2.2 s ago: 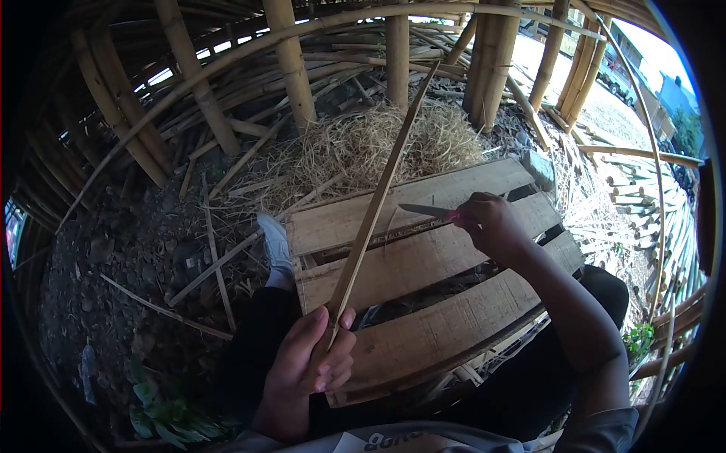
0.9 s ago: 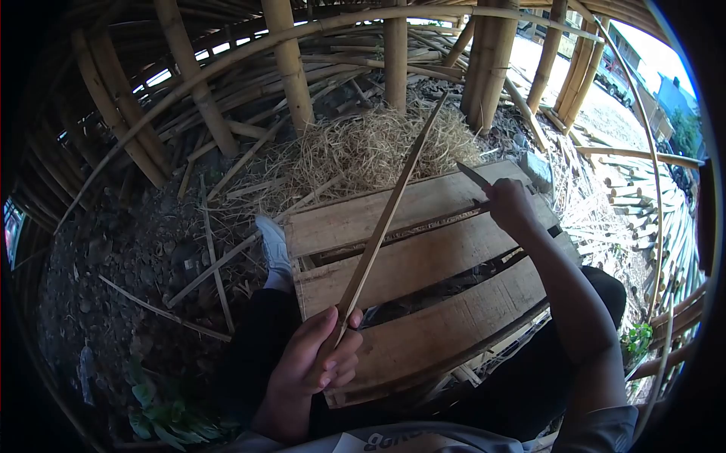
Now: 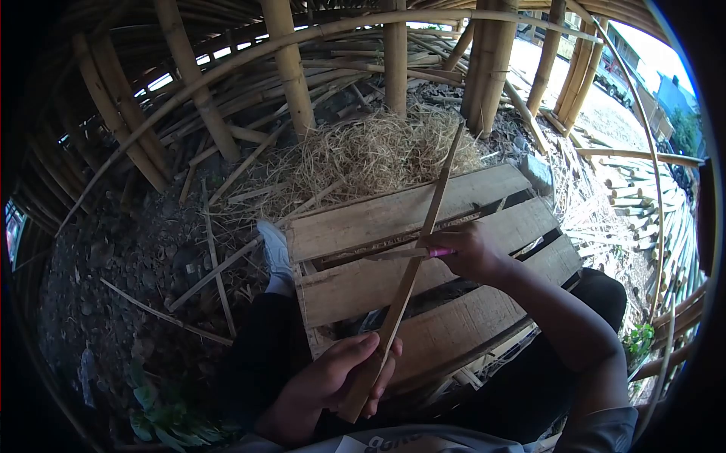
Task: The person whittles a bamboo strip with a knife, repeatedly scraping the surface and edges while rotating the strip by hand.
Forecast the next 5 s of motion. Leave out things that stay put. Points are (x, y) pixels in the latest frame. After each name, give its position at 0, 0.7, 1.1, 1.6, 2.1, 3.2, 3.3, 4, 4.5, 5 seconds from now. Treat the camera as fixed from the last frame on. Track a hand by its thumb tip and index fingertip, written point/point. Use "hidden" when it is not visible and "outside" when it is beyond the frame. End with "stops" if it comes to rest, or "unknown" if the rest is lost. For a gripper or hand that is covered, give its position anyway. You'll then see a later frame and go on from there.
long thin bamboo strip: (411, 272) (401, 279) (418, 280) (416, 280) (414, 280) (406, 286) (409, 280) (408, 281) (396, 288) (393, 290)
small knife with pink handle: (414, 254) (430, 220) (442, 216) (440, 219) (446, 215) (431, 230) (402, 270) (410, 261) (444, 216) (441, 215)
left hand: (370, 332)/(399, 352) (368, 319)/(389, 339) (368, 317)/(401, 324) (372, 321)/(377, 343) (372, 319)/(375, 341) (369, 322)/(374, 346) (370, 324)/(374, 347) (371, 328)/(375, 350) (355, 339)/(358, 362) (347, 335)/(352, 360)
right hand: (435, 253)/(424, 244) (449, 230)/(448, 226) (458, 226)/(463, 234) (450, 225)/(462, 239) (451, 231)/(456, 245) (445, 240)/(454, 253) (427, 265)/(438, 275) (435, 259)/(444, 264) (454, 227)/(463, 239) (454, 222)/(463, 237)

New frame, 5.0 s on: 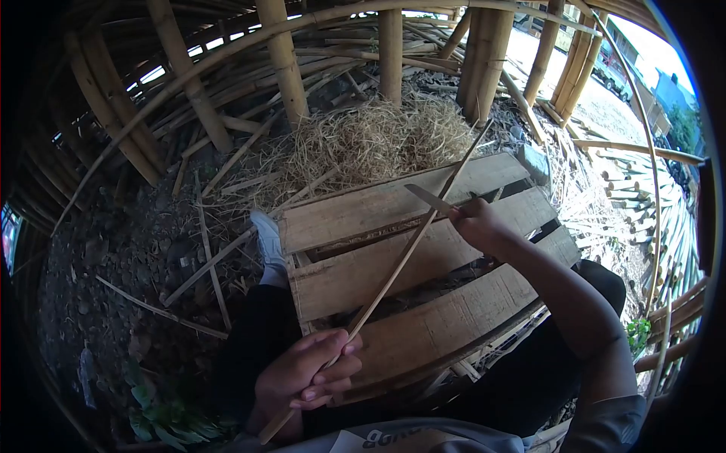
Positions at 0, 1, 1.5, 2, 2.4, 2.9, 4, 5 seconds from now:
long thin bamboo strip: (389, 282) (391, 272) stops
small knife with pink handle: (438, 204) (437, 199) (434, 198) (418, 217) (396, 241) (405, 225) (399, 236) (416, 207)
left hand: (342, 330)/(347, 356) (344, 314)/(351, 335) (346, 314)/(352, 335) (351, 312)/(354, 333) (347, 309)/(351, 328) (347, 308)/(349, 326) (351, 313)/(359, 334) (352, 313)/(357, 335)
right hand: (451, 211)/(460, 227) (451, 202)/(460, 218) (450, 200)/(458, 220) (438, 216)/(449, 229) (423, 241)/(434, 249) (423, 232)/(433, 244) (420, 254)/(428, 258) (421, 222)/(433, 236)

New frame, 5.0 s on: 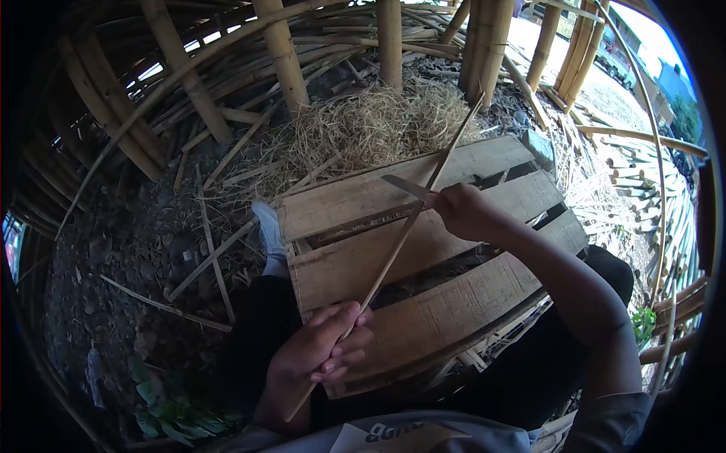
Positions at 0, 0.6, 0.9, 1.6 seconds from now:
small knife with pink handle: (419, 191) (418, 193) (418, 190) (401, 223)
right hand: (425, 207)/(437, 221) (425, 207)/(438, 224) (424, 208)/(439, 224) (419, 229)/(434, 246)

